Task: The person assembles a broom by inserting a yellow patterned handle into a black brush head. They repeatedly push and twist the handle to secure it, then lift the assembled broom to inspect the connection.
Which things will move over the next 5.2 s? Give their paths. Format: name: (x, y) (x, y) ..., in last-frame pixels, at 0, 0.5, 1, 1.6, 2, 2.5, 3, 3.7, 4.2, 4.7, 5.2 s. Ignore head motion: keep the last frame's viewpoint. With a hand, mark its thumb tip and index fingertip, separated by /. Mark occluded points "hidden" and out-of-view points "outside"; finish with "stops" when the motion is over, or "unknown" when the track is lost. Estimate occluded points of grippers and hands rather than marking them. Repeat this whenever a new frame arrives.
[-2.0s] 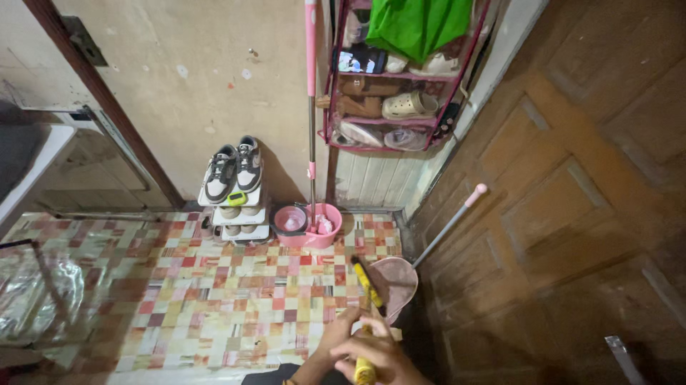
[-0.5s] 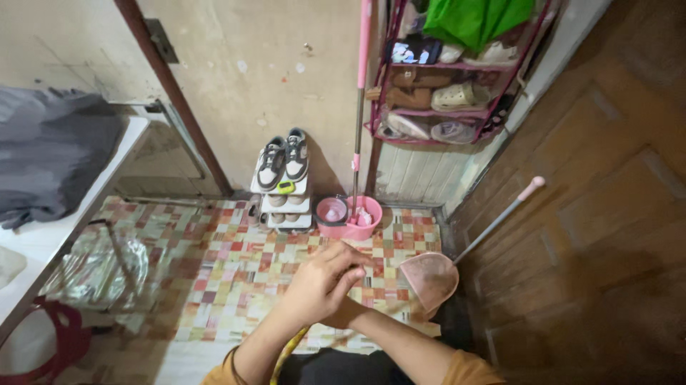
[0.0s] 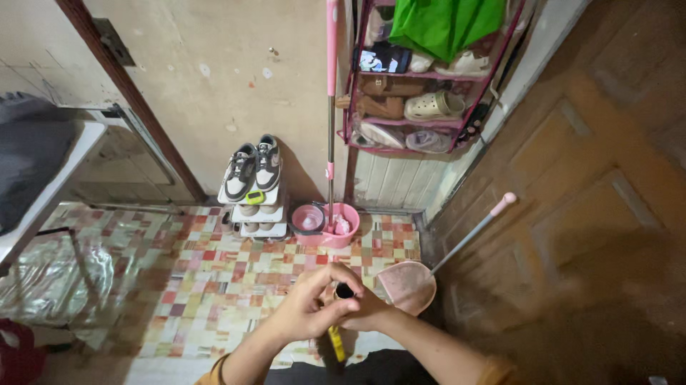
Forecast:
yellow leopard-print broom: (337, 321) (372, 289) (374, 287) (269, 308) (234, 334) (284, 312) (175, 333) (212, 346) (297, 316) (185, 346) (227, 359)
left hand: (357, 306)/(355, 289) (390, 266)/(391, 257) (392, 259)/(394, 250) (252, 273)/(267, 266) (231, 322)/(239, 301) (227, 336)/(254, 321) (45, 341)/(111, 308) outside/(193, 359) (241, 357)/(263, 337) (45, 374)/(99, 353) (255, 354)/(253, 333)
right hand: (330, 318)/(317, 297) (377, 290)/(380, 271) (496, 194)/(494, 182) (267, 328)/(266, 325) (227, 336)/(227, 312) (295, 319)/(294, 306) (188, 342)/(196, 321) (216, 360)/(218, 348) (297, 318)/(298, 312) (204, 349)/(211, 344) (244, 335)/(233, 329)

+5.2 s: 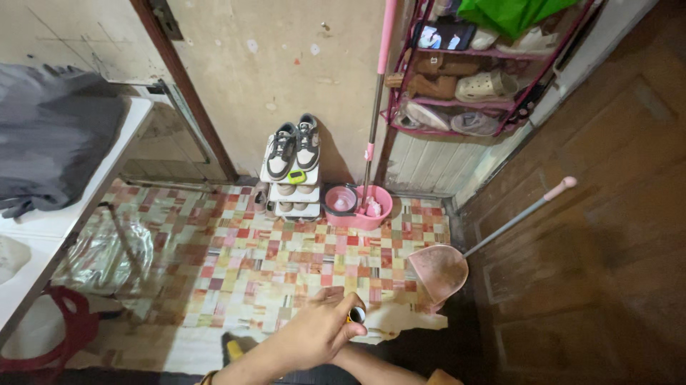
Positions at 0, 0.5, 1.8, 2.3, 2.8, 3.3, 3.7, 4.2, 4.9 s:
yellow leopard-print broom: (316, 332) (383, 301) (294, 351) (351, 329) (396, 291) (325, 312) (281, 345) (336, 333) (385, 293)
left hand: (365, 327)/(356, 307) (403, 292)/(396, 281) (342, 358)/(334, 335) (379, 371)/(371, 339) (414, 320)/(404, 303) (266, 326)/(287, 308) (310, 343)/(306, 317) (346, 366)/(343, 336) (373, 299)/(375, 284)
right hand: (318, 310)/(305, 304) (365, 295)/(361, 279) (278, 340)/(273, 325) (343, 360)/(323, 327) (382, 315)/(383, 312) (315, 333)/(327, 325) (260, 354)/(252, 345) (320, 353)/(306, 327) (366, 307)/(362, 301)

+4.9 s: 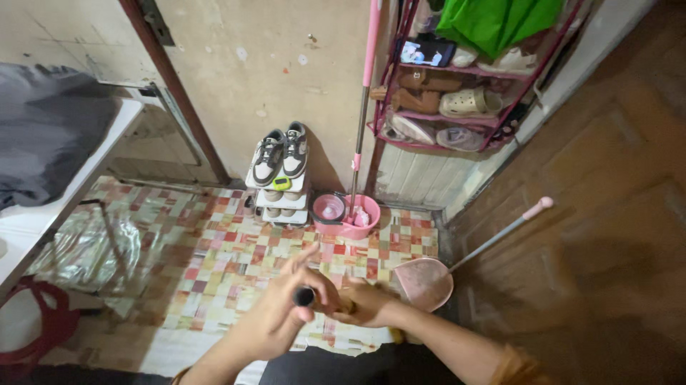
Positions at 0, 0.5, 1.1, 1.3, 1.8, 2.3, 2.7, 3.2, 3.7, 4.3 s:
yellow leopard-print broom: (343, 305) (400, 275) (374, 288) (373, 290) (276, 298) (180, 365) (263, 331) (302, 324) (320, 315) (403, 287)
left hand: (310, 311)/(322, 296) (420, 283)/(411, 259) (421, 261)/(416, 248) (367, 276)/(372, 266) (206, 306)/(231, 296) (193, 339)/(217, 315) (278, 341)/(285, 320) (287, 315)/(303, 296) (280, 325)/(300, 312) (272, 301)/(279, 282)
right hand: (331, 319)/(329, 312) (364, 261)/(354, 260) (366, 295)/(363, 286) (354, 294)/(352, 279) (284, 311)/(282, 298) (187, 365)/(187, 356) (239, 353)/(242, 329) (298, 320)/(297, 312) (312, 321)/(312, 311) (392, 281)/(388, 271)

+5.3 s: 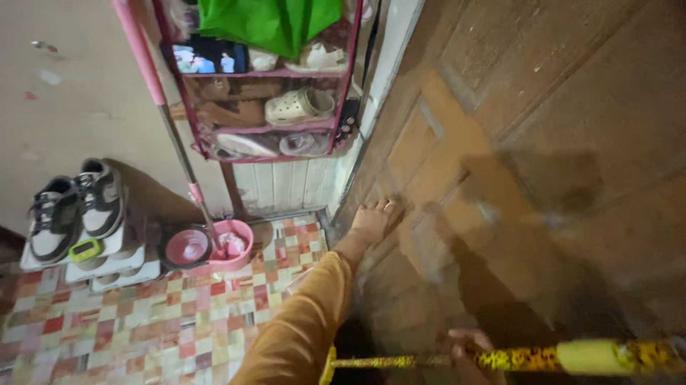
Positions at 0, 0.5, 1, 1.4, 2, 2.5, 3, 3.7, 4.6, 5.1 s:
yellow leopard-print broom: (482, 360) (470, 346) (454, 333) (398, 327) (219, 377) (202, 380) (156, 378) (202, 355) outside outside
pink long-handled dustpan: (305, 280) (318, 277) (319, 291) (294, 291) outside outside outside stops
left hand: (388, 226)/(392, 202) (393, 218)/(394, 210) (325, 239)/(333, 230) (214, 284)/(208, 269) outside outside outside outside outside outside
right hand: (459, 336)/(457, 322) (462, 323)/(462, 311) (449, 317)/(445, 304) (396, 308)/(396, 293) (200, 369)/(200, 348) (177, 376)/(176, 356) (131, 374)/(126, 362) (167, 369)/(170, 344) outside outside

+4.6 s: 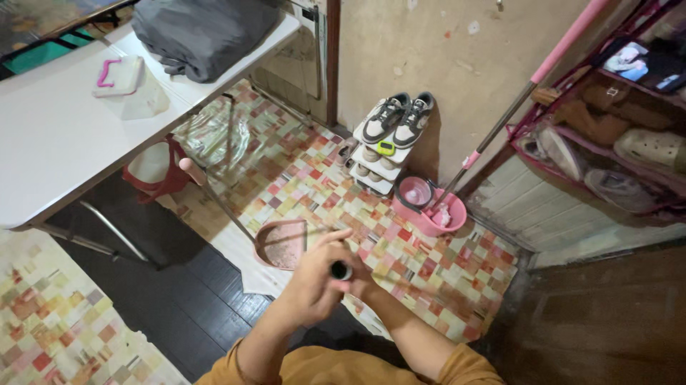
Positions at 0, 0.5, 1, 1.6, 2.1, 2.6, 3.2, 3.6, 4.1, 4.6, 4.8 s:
yellow leopard-print broom: (341, 273) (341, 267) (325, 282) (198, 250) (190, 273) (353, 322) (347, 316) (323, 314) (344, 330) (344, 347) (306, 317)
left hand: (353, 278)/(351, 260) (309, 251)/(310, 240) (288, 273)/(293, 278) (188, 253)/(196, 256) (195, 270)/(202, 270) (327, 332)/(335, 323) (342, 325)/(332, 336) (387, 368)/(378, 362) (346, 363)/(342, 359) (323, 353)/(320, 354) (275, 323)/(272, 324)
right hand: (327, 265)/(322, 249) (345, 281)/(347, 269) (323, 287)/(323, 282) (200, 251)/(202, 239) (199, 252)/(194, 235) (349, 314)/(354, 310) (337, 316)/(338, 308) (330, 308)/(321, 307) (342, 325)/(348, 312) (344, 336)/(347, 334) (307, 312)/(313, 307)

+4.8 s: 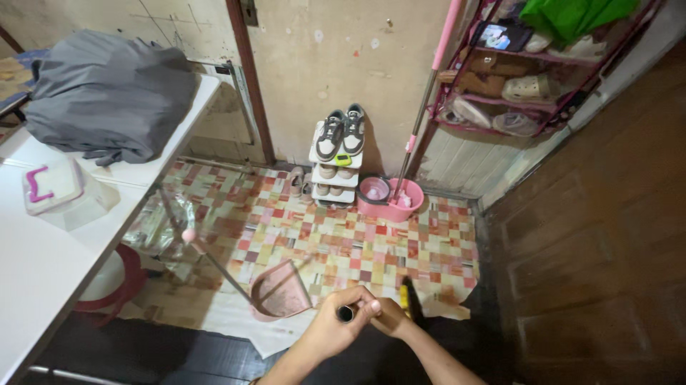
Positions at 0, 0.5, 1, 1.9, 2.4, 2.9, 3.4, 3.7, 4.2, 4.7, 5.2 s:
yellow leopard-print broom: (375, 308) (298, 296) (436, 286) (401, 278) (406, 273) (441, 287) (366, 285) (331, 277) (367, 333) (421, 344) outside
pink long-handled dustpan: (275, 292) (275, 292) (277, 290) (307, 300) (292, 302) (276, 304) (278, 317) stops
left hand: (378, 307)/(372, 312) (325, 331)/(326, 298) (221, 243)/(191, 223) (249, 255)/(244, 246) (228, 253)/(220, 246) (209, 257)/(198, 240) (221, 257)/(204, 228) (295, 270)/(290, 229) (397, 328)/(386, 332) outside outside
right hand: (361, 314)/(361, 309) (304, 292)/(295, 287) (429, 272)/(431, 267) (389, 270)/(392, 275) (423, 252)/(423, 263) (436, 258)/(436, 267) (345, 271)/(346, 268) (311, 260)/(315, 255) (349, 319)/(356, 302) (388, 322)/(387, 309) (437, 355)/(437, 348)

